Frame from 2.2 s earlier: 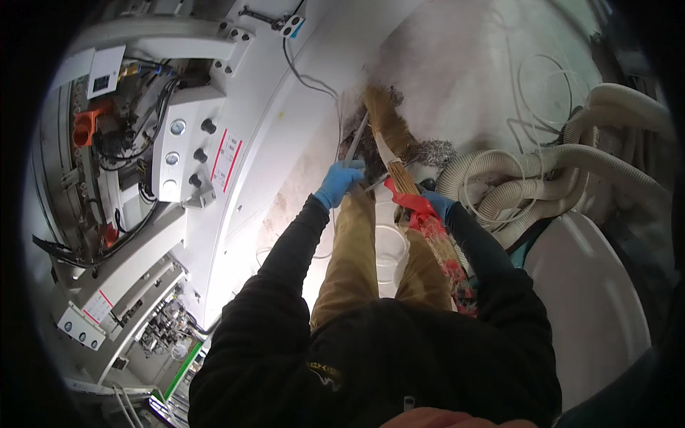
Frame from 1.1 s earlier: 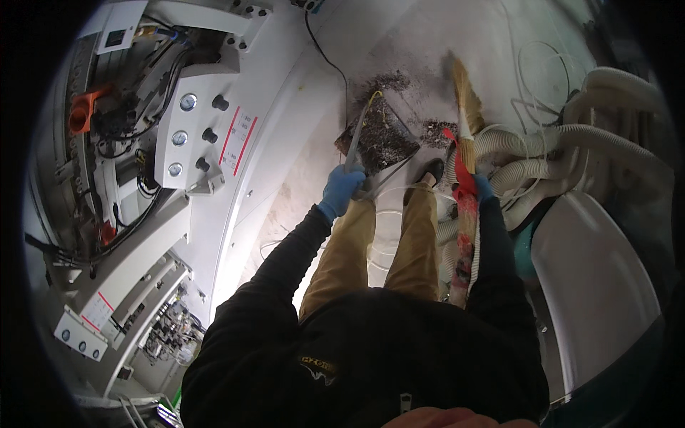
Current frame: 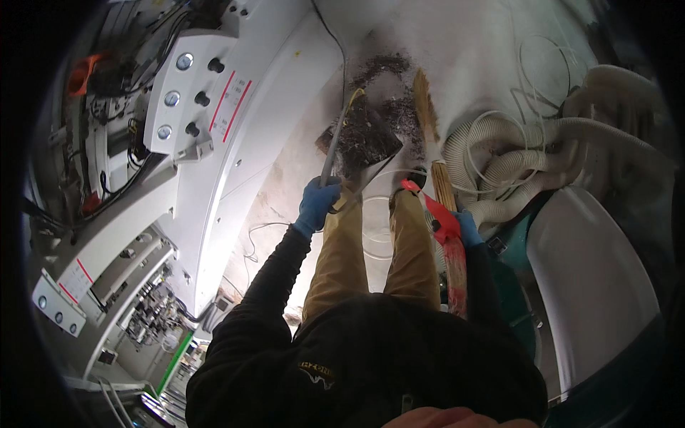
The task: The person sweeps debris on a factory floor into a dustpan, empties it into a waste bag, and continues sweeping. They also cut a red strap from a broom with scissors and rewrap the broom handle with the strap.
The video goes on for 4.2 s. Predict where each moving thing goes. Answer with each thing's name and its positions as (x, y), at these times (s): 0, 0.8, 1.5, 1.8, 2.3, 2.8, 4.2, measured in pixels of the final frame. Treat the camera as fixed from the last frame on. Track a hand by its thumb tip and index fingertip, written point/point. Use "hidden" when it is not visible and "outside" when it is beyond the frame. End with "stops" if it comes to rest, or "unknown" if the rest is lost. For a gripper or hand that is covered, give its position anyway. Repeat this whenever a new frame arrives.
long-handled metal dustpan: (359, 141) (345, 150) (350, 148) (353, 150) (368, 150) (379, 142) (376, 177)
straw broom with red strap: (441, 180) (422, 114) (415, 123) (456, 151) (452, 124) (464, 171) (414, 223)
left hand: (336, 188)/(338, 183) (332, 214)/(333, 208) (339, 219)/(339, 210) (341, 215)/(340, 207) (349, 203)/(349, 199) (371, 170)/(369, 181) (343, 212)/(346, 202)
right hand: (447, 211)/(443, 206) (427, 140)/(431, 114) (426, 146)/(425, 132) (478, 190)/(472, 164) (457, 155)/(463, 132) (458, 206)/(472, 184) (420, 248)/(415, 231)

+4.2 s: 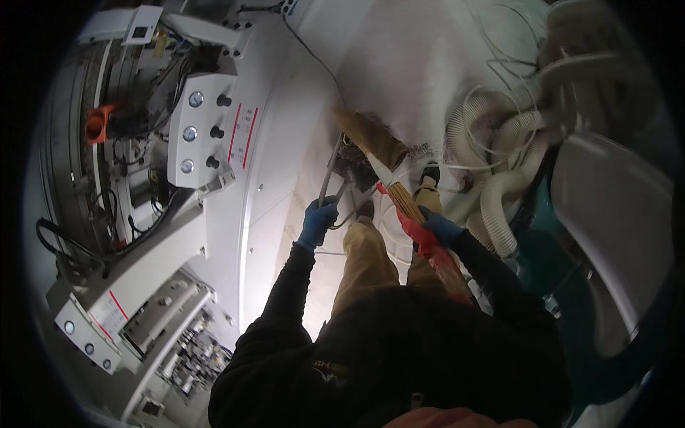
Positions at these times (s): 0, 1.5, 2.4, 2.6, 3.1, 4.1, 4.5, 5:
long-handled metal dustpan: (356, 168) (412, 343) (375, 411) (367, 408) (356, 414) (333, 425) (320, 427) outside
straw broom with red strap: (405, 201) (335, 313) (271, 290) (267, 292) (274, 322) (283, 353) (269, 347) (266, 345)
left hand: (333, 207)/(336, 199) (365, 360)/(372, 343) (390, 416)/(391, 410) (385, 412)/(385, 407) (377, 420)/(376, 415) outside outside outside
right hand: (418, 223)/(409, 210) (340, 365)/(347, 360) (291, 374)/(290, 368) (291, 377)/(289, 373) (295, 395)/(291, 391) (290, 402)/(290, 401) (280, 398)/(278, 396) (289, 409)/(285, 406)

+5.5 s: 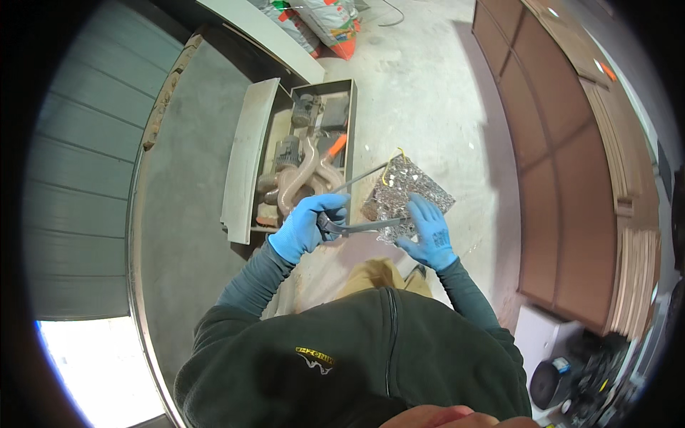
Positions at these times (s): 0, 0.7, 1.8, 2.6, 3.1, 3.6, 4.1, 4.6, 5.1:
long-handled metal dustpan: (398, 198) (452, 14) outside outside outside outside outside outside outside
left hand: (333, 198)/(346, 198) outside outside outside outside outside outside stops
right hand: (404, 237)/(411, 204) (450, 30)/(450, 23) outside outside outside outside outside outside outside

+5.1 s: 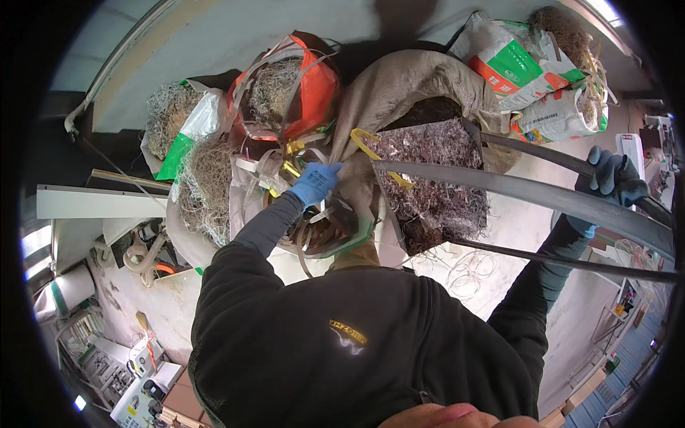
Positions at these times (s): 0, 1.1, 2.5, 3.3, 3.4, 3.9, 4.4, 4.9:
long-handled metal dustpan: (433, 187) (387, 174) (383, 152) (406, 164) (411, 166) (419, 172) (425, 179) (436, 174)
large olive woven waste sack: (417, 112) (396, 121) (396, 107) (433, 125) (437, 125) (430, 114) (433, 113) (429, 108)
left hand: (326, 181)/(337, 171) (318, 162)/(323, 160) (401, 104)/(408, 111) (428, 93)/(436, 105) (434, 94)/(442, 106) (450, 95)/(461, 109) (450, 88)/(470, 103) (450, 92)/(467, 110)
right hand: (636, 181)/(615, 187) (454, 46)/(446, 53) (440, 113)/(435, 95) (507, 205)/(505, 206) (510, 198)/(507, 200) (504, 172)/(498, 171) (499, 167)/(494, 165) (486, 133)/(488, 135)

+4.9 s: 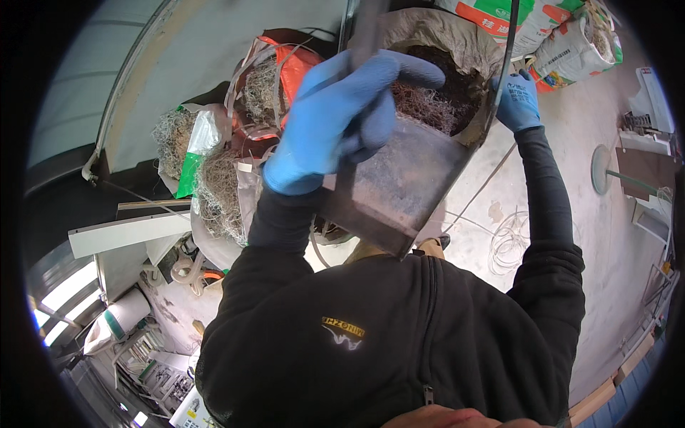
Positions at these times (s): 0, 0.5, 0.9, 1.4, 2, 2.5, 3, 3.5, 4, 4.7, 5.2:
long-handled metal dustpan: (396, 171) (390, 185) (422, 215) (372, 384) (265, 419) (244, 396) (215, 390) (204, 376) (184, 376) (182, 385) (192, 384)
large olive woven waste sack: (437, 75) (421, 68) (436, 71) (436, 71) (436, 71) (436, 71) hidden hidden hidden hidden hidden
left hand: (381, 62)/(426, 75) (337, 89)/(384, 125) (362, 180)/(394, 202) (342, 396)/(359, 386) outside/(286, 418) (255, 426)/(248, 423) outside/(236, 425) outside/(223, 419) (200, 406)/(199, 405) (189, 392)/(190, 390) (196, 388)/(196, 386)
right hand: (496, 92)/(498, 94) (460, 58)/(469, 46) (538, 142)/(536, 140) (502, 221)/(491, 197) (237, 412)/(221, 408) (227, 394)/(222, 393) (215, 377)/(213, 379) (201, 374)/(199, 374) (186, 361)/(185, 361) (179, 360)/(178, 359) (189, 366)/(190, 365)

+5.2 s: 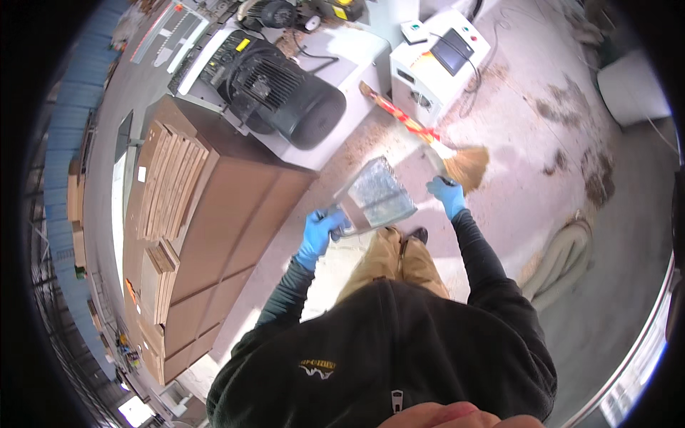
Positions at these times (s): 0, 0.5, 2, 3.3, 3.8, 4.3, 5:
long-handled metal dustpan: (375, 198) (362, 153) (406, 147) (583, 51) (578, 10) outside hidden
straw broom with red strap: (426, 135) (426, 135) (469, 189) (578, 142) (595, 79) (605, 38) (585, 13)
left hand: (340, 213)/(344, 226) (342, 190)/(347, 192) (370, 177)/(374, 180) (568, 25)/(567, 30) outside outside unknown
right hand: (436, 180)/(432, 179) (406, 134)/(402, 138) (465, 182)/(463, 184) (581, 154)/(580, 154) (600, 84)/(598, 84) (604, 35)/(604, 39) (589, 13)/(589, 15)

